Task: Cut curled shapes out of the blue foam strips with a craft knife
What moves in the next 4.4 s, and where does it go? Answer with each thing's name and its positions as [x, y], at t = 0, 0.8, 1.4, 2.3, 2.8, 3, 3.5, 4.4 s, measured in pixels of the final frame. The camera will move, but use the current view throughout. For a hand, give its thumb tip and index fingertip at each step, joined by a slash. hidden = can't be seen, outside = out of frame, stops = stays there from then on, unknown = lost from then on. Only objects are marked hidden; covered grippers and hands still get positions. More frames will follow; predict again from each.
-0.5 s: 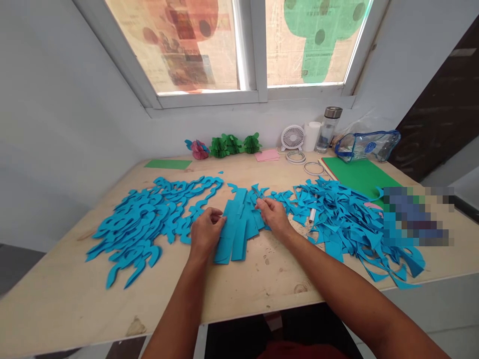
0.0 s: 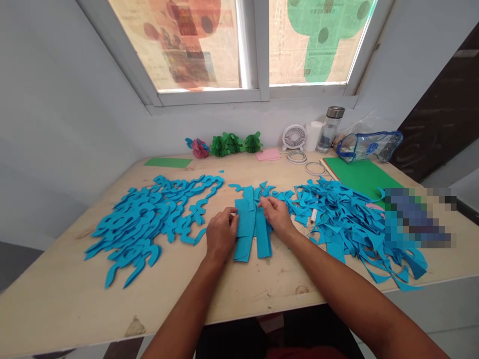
blue foam strip: [244, 230] [237, 206] [247, 187] [239, 188] stops
left hand: [237, 216]/[239, 214] [232, 206]/[221, 195] [257, 195]/[251, 200] [254, 189]/[251, 192] [256, 192]/[254, 198] [256, 192]/[255, 198] [257, 192]/[254, 200] [253, 190]/[250, 193]

